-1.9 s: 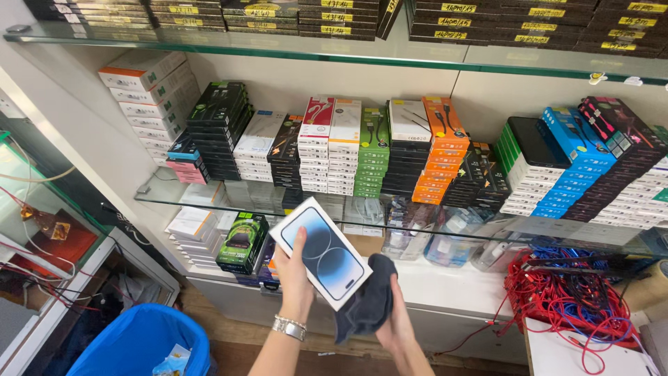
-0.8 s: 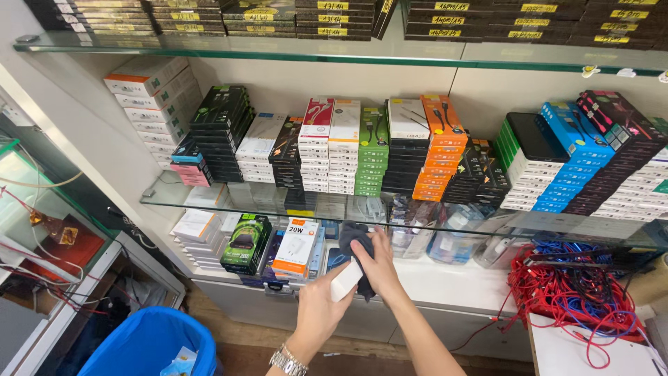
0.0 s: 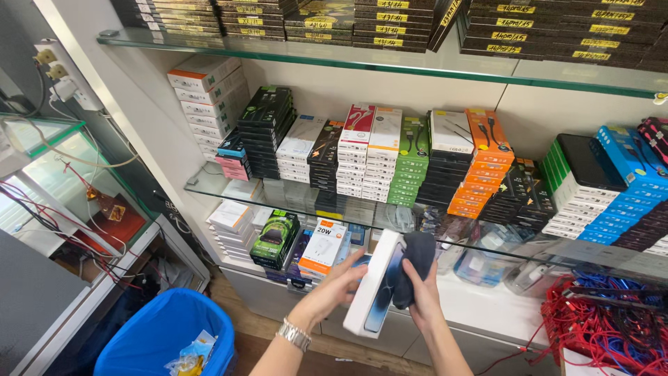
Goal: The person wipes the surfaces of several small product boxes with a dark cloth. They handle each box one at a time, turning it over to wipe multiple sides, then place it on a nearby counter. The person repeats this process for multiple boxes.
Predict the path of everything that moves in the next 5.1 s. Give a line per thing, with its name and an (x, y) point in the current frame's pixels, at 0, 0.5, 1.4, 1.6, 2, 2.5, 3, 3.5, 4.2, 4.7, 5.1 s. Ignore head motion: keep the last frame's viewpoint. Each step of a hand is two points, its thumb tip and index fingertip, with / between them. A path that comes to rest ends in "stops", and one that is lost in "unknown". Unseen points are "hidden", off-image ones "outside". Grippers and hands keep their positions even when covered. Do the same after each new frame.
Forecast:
dark cloth: (413, 266) (361, 260) (413, 254) (367, 258) (398, 254) (408, 253) (398, 303) (404, 241) (378, 238) (368, 265) (374, 267)
white iPhone box with light blue screen picture: (377, 283) (345, 271) (374, 280) (354, 269) (377, 281) (388, 271) (365, 263) (380, 293) (372, 291) (354, 284) (360, 290)
left hand: (366, 269)/(367, 254) (362, 274)/(359, 270) (380, 289)/(373, 264) (361, 278)/(360, 267) (384, 293)/(378, 268) (399, 280)/(391, 255) (351, 224)/(349, 212) (374, 248)/(397, 256) (361, 237)/(380, 240) (345, 242)/(368, 241) (349, 250)/(369, 249)
right hand: (405, 263)/(418, 248) (361, 265)/(376, 243) (405, 243)/(411, 238) (372, 256)/(382, 246) (399, 245)/(405, 241) (423, 237)/(408, 241) (405, 277)/(394, 271) (397, 243)/(409, 226) (377, 250)/(387, 234) (365, 281)/(384, 258) (369, 287)/(384, 265)

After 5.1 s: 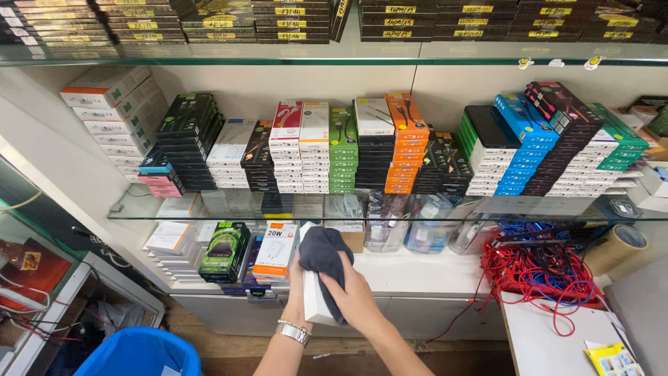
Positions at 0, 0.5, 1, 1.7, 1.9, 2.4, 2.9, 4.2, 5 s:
dark cloth: (326, 259) (340, 270) (355, 267) (326, 275) (331, 266) (358, 274) hidden (354, 275) (354, 275)
white iPhone box with light blue screen picture: (317, 284) (322, 282) (327, 279) (322, 304) (324, 292) (334, 287) (341, 269) outside outside
left hand: (300, 248)/(321, 243) (302, 247)/(326, 240) (305, 246)/(312, 247) (294, 269)/(318, 266) (314, 267)/(326, 272) (327, 284)/(330, 284) (334, 269)/(327, 263) outside outside/(474, 372)
right hand: (324, 279)/(335, 255) (333, 284)/(347, 255) (353, 256)/(355, 244) (314, 290)/(330, 267) (325, 273)/(339, 258) (350, 262)/(361, 258) (357, 251)/(356, 263) outside outside

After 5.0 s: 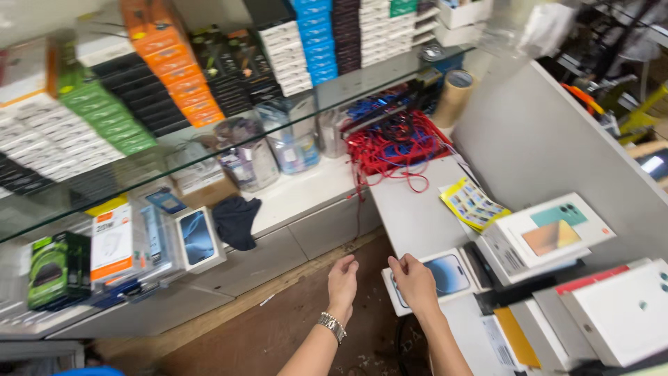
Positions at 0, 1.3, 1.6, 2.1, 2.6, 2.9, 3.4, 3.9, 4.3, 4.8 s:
dark cloth: (237, 220) (237, 220) (238, 228) (232, 226) (203, 221) (190, 210) (171, 236) (217, 203) (246, 192) (183, 212)
white iPhone box with dark blue screen picture: (198, 238) (198, 238) (206, 244) (206, 243) (190, 237) (180, 255) (178, 266) (191, 246) (214, 250) (228, 270)
left hand: (354, 262)/(353, 255) (209, 269)/(216, 274) (210, 272)/(216, 273) (208, 264)/(215, 268) (200, 252)/(199, 247) (188, 268)/(191, 254) (200, 261)/(191, 255) (210, 257)/(195, 232) (230, 295)/(229, 247) (231, 248)/(220, 240)
right hand: (391, 260)/(398, 276) (247, 230)/(256, 209) (245, 230)/(254, 201) (243, 214)/(246, 211) (210, 238)/(222, 217) (192, 237)/(195, 212) (172, 249)/(180, 225) (206, 211)/(216, 189) (249, 165)/(250, 170) (192, 233)/(197, 204)

